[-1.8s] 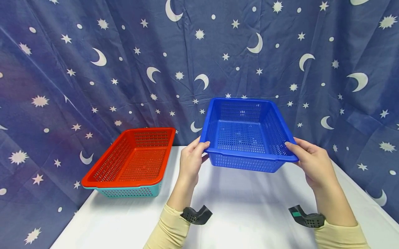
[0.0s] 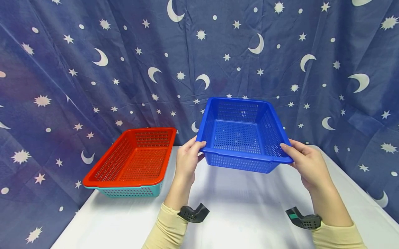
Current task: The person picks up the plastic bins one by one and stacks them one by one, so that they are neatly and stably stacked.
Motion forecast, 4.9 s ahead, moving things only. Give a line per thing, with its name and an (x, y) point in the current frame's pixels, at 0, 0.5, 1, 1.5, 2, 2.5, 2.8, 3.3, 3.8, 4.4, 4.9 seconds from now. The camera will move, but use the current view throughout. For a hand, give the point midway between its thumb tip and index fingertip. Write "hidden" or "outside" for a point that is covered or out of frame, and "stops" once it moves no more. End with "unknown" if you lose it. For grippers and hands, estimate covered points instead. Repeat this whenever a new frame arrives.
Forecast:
blue perforated plastic bin: (242, 134) (240, 134) (239, 134) (236, 133) (232, 132) (221, 131) (209, 129) (200, 129) (197, 130) (194, 130) (190, 129)
left hand: (204, 139) (203, 138) (202, 138) (198, 137) (193, 134) (178, 134) (167, 133) (155, 133) (154, 135) (150, 134) (145, 133)
right hand: (281, 142) (280, 142) (280, 142) (276, 143) (273, 140) (259, 137) (246, 134) (236, 134) (233, 135) (229, 136) (225, 136)

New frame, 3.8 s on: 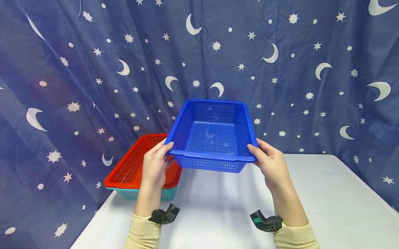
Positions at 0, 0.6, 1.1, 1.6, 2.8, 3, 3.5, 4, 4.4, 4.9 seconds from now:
blue perforated plastic bin: (213, 136) (210, 136) (206, 135) (201, 135) (196, 134) (195, 135) (193, 134) (191, 134) stops
left hand: (172, 140) (168, 139) (163, 138) (158, 139) (152, 138) (150, 138) (149, 138) (146, 139) stops
right hand: (248, 141) (244, 142) (240, 142) (236, 143) (231, 143) (230, 143) (228, 143) (227, 144) (225, 144) (224, 145)

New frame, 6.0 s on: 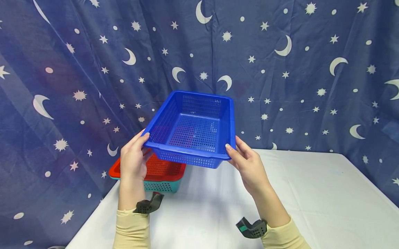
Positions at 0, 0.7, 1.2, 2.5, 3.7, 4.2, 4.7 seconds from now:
blue perforated plastic bin: (193, 130) (191, 130) (188, 130) (173, 127) (165, 130) (164, 131) (162, 131)
left hand: (147, 131) (145, 131) (142, 131) (126, 130) (118, 133) stops
right hand: (228, 141) (226, 142) (223, 144) (206, 135) (198, 139) (196, 139) (194, 140)

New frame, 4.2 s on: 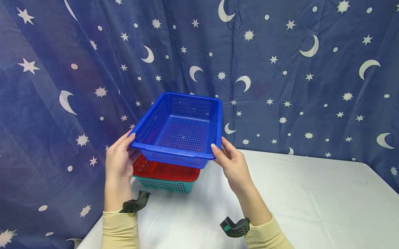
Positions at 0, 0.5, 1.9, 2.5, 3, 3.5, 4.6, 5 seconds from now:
blue perforated plastic bin: (181, 131) (180, 130) (175, 134) (174, 136) (173, 138) (172, 140) (170, 144) (171, 145)
left hand: (135, 132) (133, 131) (129, 133) (128, 135) (127, 137) (128, 139) (125, 143) (126, 145)
right hand: (214, 141) (212, 142) (207, 144) (204, 146) (202, 148) (202, 149) (197, 153) (197, 154)

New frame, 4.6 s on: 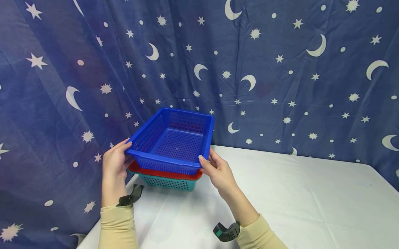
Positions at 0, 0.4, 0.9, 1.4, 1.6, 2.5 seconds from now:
blue perforated plastic bin: (175, 142) (175, 143) (176, 144) (177, 145) (176, 148) (177, 151)
left hand: (129, 140) (130, 142) (132, 144) (132, 148) (132, 151) (132, 160)
right hand: (201, 152) (201, 152) (201, 153) (201, 155) (201, 157) (200, 162)

